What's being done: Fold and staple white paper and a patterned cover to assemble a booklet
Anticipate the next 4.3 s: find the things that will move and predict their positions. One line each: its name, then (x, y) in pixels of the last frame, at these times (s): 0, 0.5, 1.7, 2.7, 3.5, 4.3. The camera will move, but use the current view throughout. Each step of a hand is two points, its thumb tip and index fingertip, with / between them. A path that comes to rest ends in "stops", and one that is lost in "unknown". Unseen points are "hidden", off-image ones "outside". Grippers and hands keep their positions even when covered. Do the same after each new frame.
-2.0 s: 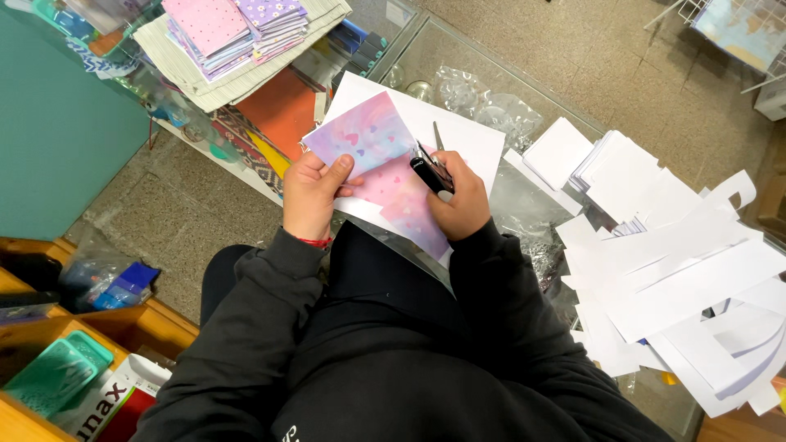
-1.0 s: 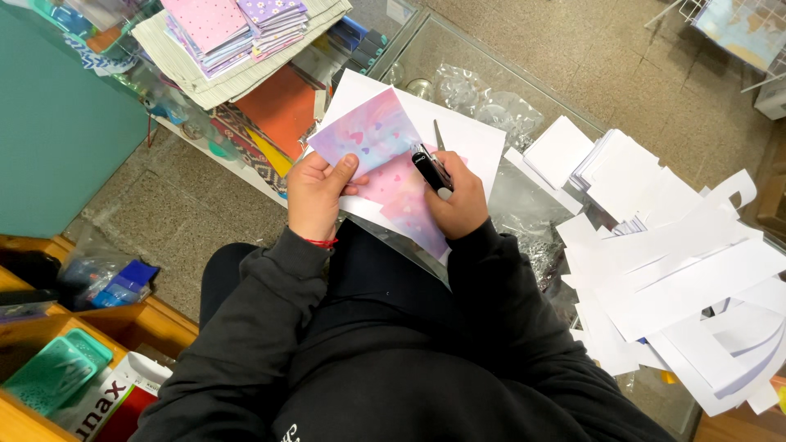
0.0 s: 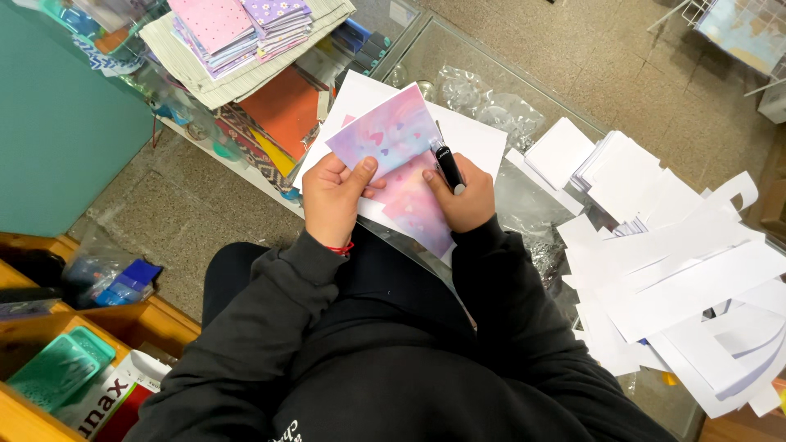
pastel heart-patterned booklet: (384, 131) (383, 134) (372, 132) (381, 145) (365, 123) (388, 122)
black and silver plier stapler: (448, 168) (448, 168) (442, 164) (467, 157) (423, 176) (405, 194)
left hand: (375, 153)/(373, 160) (375, 156)/(373, 161) (364, 155)/(364, 158) (371, 162)/(372, 164) (349, 155)/(347, 159) (369, 158)/(366, 159)
right hand: (428, 170)/(446, 183) (427, 171)/(447, 189) (420, 170)/(428, 172) (461, 167)/(437, 157) (408, 187)/(410, 177) (396, 203)/(402, 184)

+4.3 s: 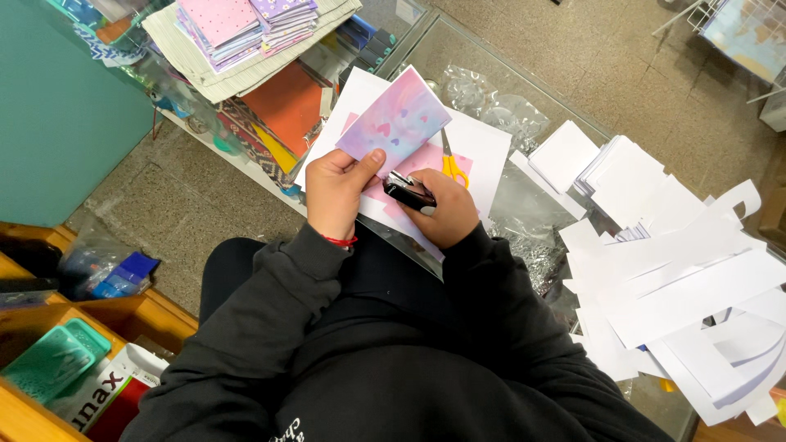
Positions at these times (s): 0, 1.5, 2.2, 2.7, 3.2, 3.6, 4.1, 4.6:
pastel heart-patterned booklet: (394, 120) (401, 118) (399, 120) (372, 110) (363, 112) (380, 126) (394, 166) (387, 153)
black and silver plier stapler: (409, 193) (414, 191) (412, 190) (401, 193) (407, 184) (473, 156) (457, 170) (434, 171)
left hand: (374, 155)/(371, 156) (383, 153)/(379, 165) (381, 155)/(376, 163) (362, 145)/(362, 148) (356, 144)/(354, 144) (357, 154)/(354, 155) (379, 165)/(381, 154) (376, 157)/(374, 147)
right hand: (400, 201)/(406, 183) (404, 199)/(422, 199) (405, 198)/(421, 191) (403, 203)/(408, 180) (408, 200)/(418, 183) (468, 166)/(440, 159) (481, 176)/(457, 165) (428, 199)/(404, 169)

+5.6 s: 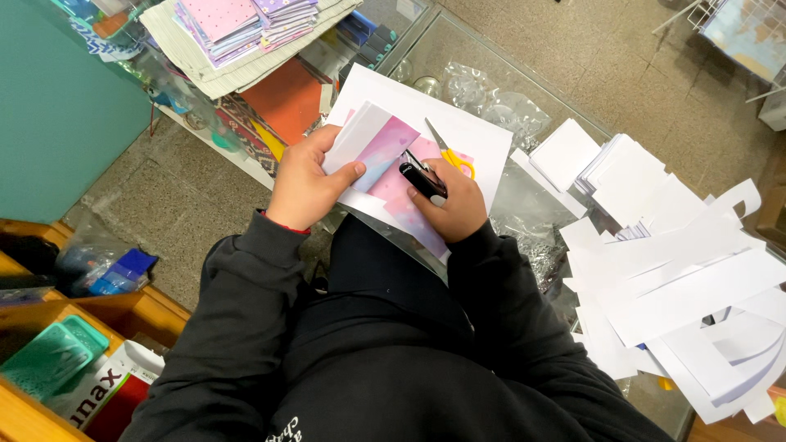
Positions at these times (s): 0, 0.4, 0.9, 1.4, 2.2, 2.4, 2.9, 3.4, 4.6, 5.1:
pastel heart-patterned booklet: (371, 147) (370, 152) (370, 155) (375, 160) (366, 143) (368, 145) (371, 150) (372, 154) (346, 137) (380, 153)
black and silver plier stapler: (422, 178) (420, 184) (420, 181) (426, 187) (403, 202) (404, 202) (406, 200) (408, 200) (406, 179) (417, 181)
left hand: (361, 162)/(358, 133) (357, 166)/(356, 138) (359, 165)/(361, 141) (363, 170)/(367, 146) (360, 160)/(359, 133) (361, 159)/(360, 132) (363, 160)/(364, 133) (366, 162)/(367, 134) (317, 134)/(325, 135) (353, 147)/(361, 148)
right hand: (409, 189)/(418, 167) (408, 195)/(415, 171) (410, 190)/(419, 178) (411, 191)/(428, 192) (390, 215)/(400, 191) (390, 215)/(401, 193) (391, 211)/(404, 194) (398, 209)/(416, 204) (402, 204)/(423, 168) (415, 187)/(412, 152)

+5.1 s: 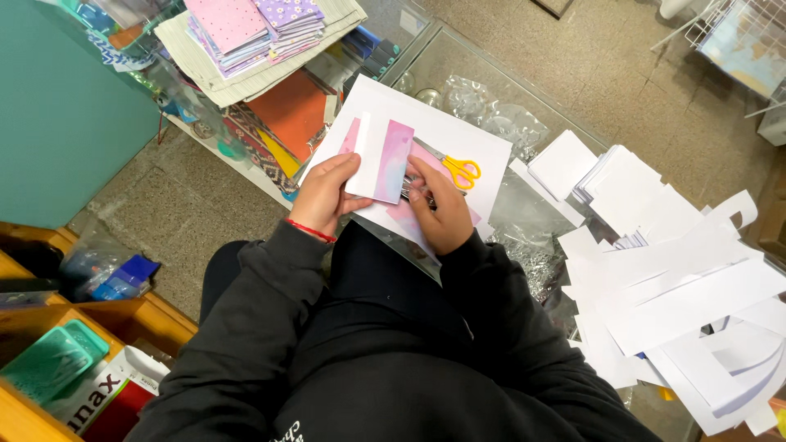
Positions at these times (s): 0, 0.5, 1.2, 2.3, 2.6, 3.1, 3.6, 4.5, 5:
pastel heart-patterned booklet: (381, 158) (426, 161) (415, 166) (209, 6) (225, 10) (235, 9) stops
left hand: (355, 154)/(363, 155) (407, 189)/(415, 159) (394, 185)/(387, 166) (195, 24)/(186, 17) (209, 21)/(199, 12) (337, 94)/(339, 88) (384, 157)/(393, 153) (396, 162)/(404, 160) (396, 161)/(404, 159)
right hand: (415, 193)/(412, 159) (454, 167)/(421, 162) (421, 181)/(418, 178) (378, 238)/(366, 227) (377, 237)/(366, 225) (375, 234)/(368, 219) (491, 193)/(489, 182) (552, 179)/(558, 172) (555, 169)/(558, 163)

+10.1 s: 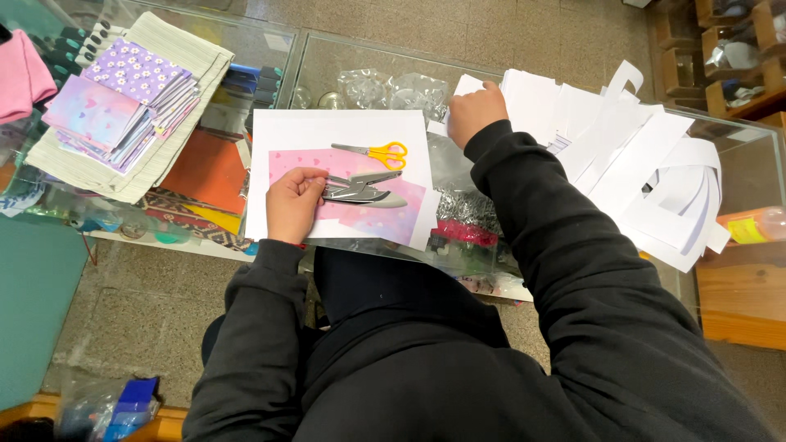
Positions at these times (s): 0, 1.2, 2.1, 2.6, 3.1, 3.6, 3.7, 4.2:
small bunch of white paper sheets: (468, 90) (320, 214) (323, 205) (307, 187) (314, 197) (307, 218) stops
left hand: (319, 180)/(327, 175) (289, 222)/(293, 209) (288, 216)/(292, 202) (287, 210)/(285, 196) (278, 213)/(284, 200) (268, 222)/(276, 210) stops
right hand: (461, 114)/(464, 122) (346, 208)/(342, 202) (356, 187)/(344, 158) (350, 178)/(329, 150) (349, 189)/(344, 167) (339, 214)/(334, 209) (339, 216)/(332, 209) (340, 210)/(337, 205)

